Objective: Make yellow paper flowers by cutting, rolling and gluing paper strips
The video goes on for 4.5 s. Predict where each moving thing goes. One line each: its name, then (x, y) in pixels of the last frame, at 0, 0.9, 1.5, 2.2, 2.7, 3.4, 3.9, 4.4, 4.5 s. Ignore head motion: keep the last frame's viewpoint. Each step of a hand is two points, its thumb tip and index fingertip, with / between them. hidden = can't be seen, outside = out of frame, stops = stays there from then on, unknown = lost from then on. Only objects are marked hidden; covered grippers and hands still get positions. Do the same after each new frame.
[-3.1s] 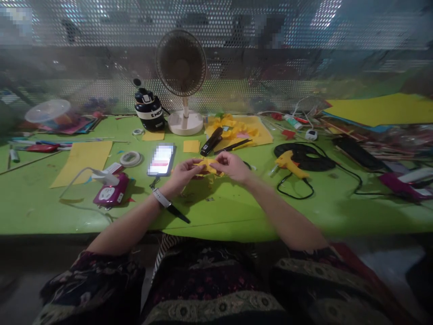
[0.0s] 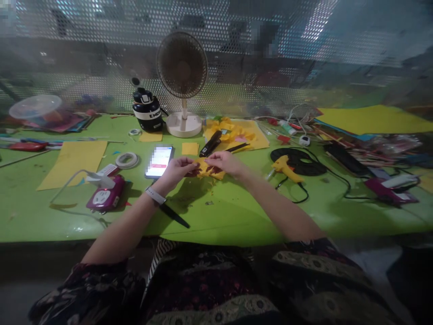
black stapler: (211, 144) (211, 144) (213, 139) (180, 156) (190, 191) (194, 193) (194, 193) (188, 189) (187, 188)
folded yellow paper flower piece: (204, 166) (212, 171) (211, 198) (210, 183) (213, 178) (216, 180) (215, 182) (211, 194) (210, 193)
left hand: (202, 165)/(196, 166) (209, 169)/(204, 172) (215, 144)/(214, 136) (183, 160)/(182, 145) (198, 186)/(197, 172) (213, 183)/(211, 177) (211, 183)/(207, 179) (191, 196)/(188, 186) (190, 193)/(185, 187)
right hand: (203, 161)/(207, 163) (214, 176)/(222, 178) (212, 198)/(218, 202) (210, 185)/(216, 187) (213, 181)/(222, 183) (217, 182)/(223, 185) (218, 184)/(223, 183) (213, 193)/(219, 192) (212, 191)/(218, 190)

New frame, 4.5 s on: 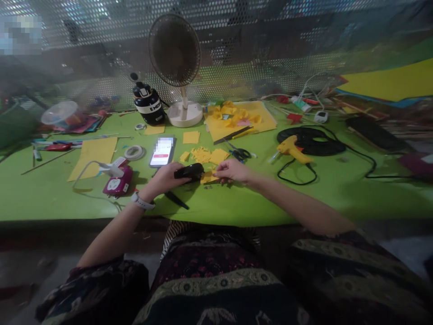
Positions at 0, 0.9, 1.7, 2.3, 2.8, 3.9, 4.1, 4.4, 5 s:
left hand: (191, 179)/(186, 174) (191, 179)/(186, 175) (191, 180)/(187, 173) (198, 154)/(194, 158) (198, 157)/(198, 158) stops
right hand: (212, 176)/(217, 175) (206, 174)/(209, 173) (205, 174)/(207, 169) stops

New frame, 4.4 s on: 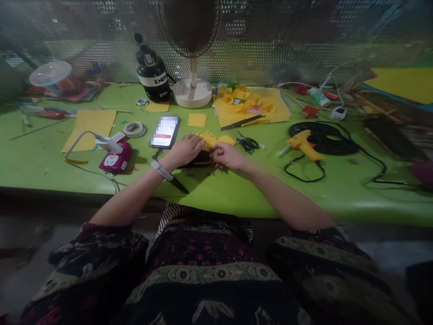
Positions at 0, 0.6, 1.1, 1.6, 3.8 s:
right hand: (212, 161)/(211, 154) (212, 160)/(210, 154) (212, 160)/(210, 154) (211, 161)/(210, 154) (176, 136)/(178, 133)

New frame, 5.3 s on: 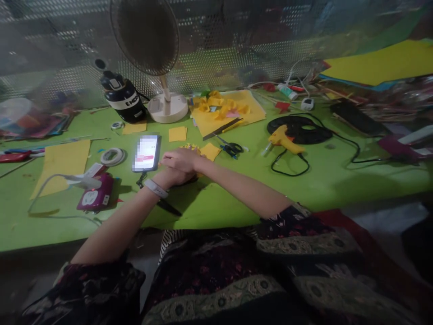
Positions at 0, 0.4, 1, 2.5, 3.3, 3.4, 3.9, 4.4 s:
black stapler: (184, 180) (182, 180) (178, 176) (209, 120) (203, 120) stops
folded yellow paper flower piece: hidden hidden (195, 172) (217, 125) (194, 150) (194, 150) (195, 152) (197, 156)
right hand: (161, 161)/(165, 165) (163, 149)/(162, 151) (197, 173)/(192, 169) (225, 129)/(220, 122) (200, 152)/(198, 147) (200, 153)/(198, 148) (200, 155)/(197, 149) (199, 161)/(196, 155)

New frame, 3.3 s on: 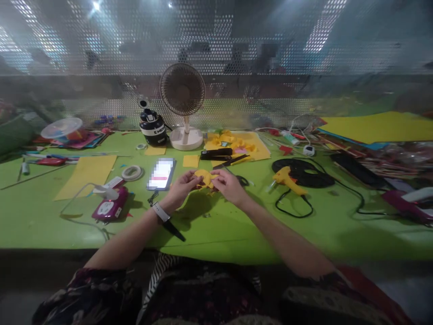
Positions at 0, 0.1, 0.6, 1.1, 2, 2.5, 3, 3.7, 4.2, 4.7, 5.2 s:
folded yellow paper flower piece: (204, 178) (205, 178) (205, 180) (207, 184) (208, 185) (208, 186) (206, 187) (206, 184) (206, 191) (206, 184) (206, 181)
left hand: (203, 178)/(202, 175) (202, 179)/(202, 175) (202, 181)/(202, 177) (206, 185)/(209, 175) (205, 186)/(210, 177) (208, 192)/(211, 179) (207, 194)/(209, 182) (205, 189)/(207, 176) (209, 196)/(209, 181) (204, 185)/(207, 176) (202, 184)/(206, 176)
right hand: (210, 180)/(209, 176) (210, 181)/(208, 176) (209, 183)/(207, 177) (208, 189)/(205, 183) (205, 192)/(206, 186) (209, 189)/(207, 185) (207, 189)/(206, 188) (208, 188)/(210, 188) (203, 189)/(213, 196) (210, 181)/(211, 191) (210, 182)/(210, 190)

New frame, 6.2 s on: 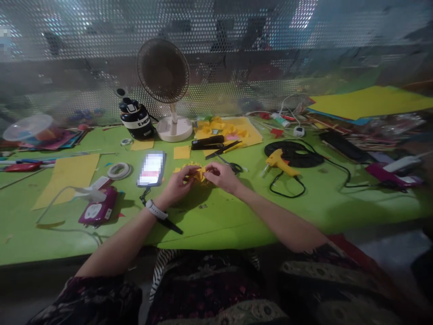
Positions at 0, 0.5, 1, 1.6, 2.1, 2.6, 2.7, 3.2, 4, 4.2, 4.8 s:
folded yellow paper flower piece: (200, 174) (203, 175) (199, 171) (196, 170) (194, 170) (195, 169) (195, 169) (194, 169) (189, 170) (190, 169) (193, 169)
left hand: (196, 179)/(201, 170) (196, 180)/(201, 170) (197, 176)/(197, 163) (196, 175)/(197, 162) (196, 175)/(196, 161) (196, 174)/(194, 159) (196, 175)/(194, 159) (195, 175)/(194, 160) (191, 172)/(188, 160) stops
right hand: (203, 175)/(204, 174) (204, 176)/(203, 173) (205, 173)/(204, 168) (204, 172)/(199, 171) (203, 174)/(196, 171) (203, 175)/(195, 172) (203, 174)/(195, 171) (202, 175)/(194, 172) (190, 190)/(186, 167) (191, 185)/(190, 164) (196, 177)/(204, 145)

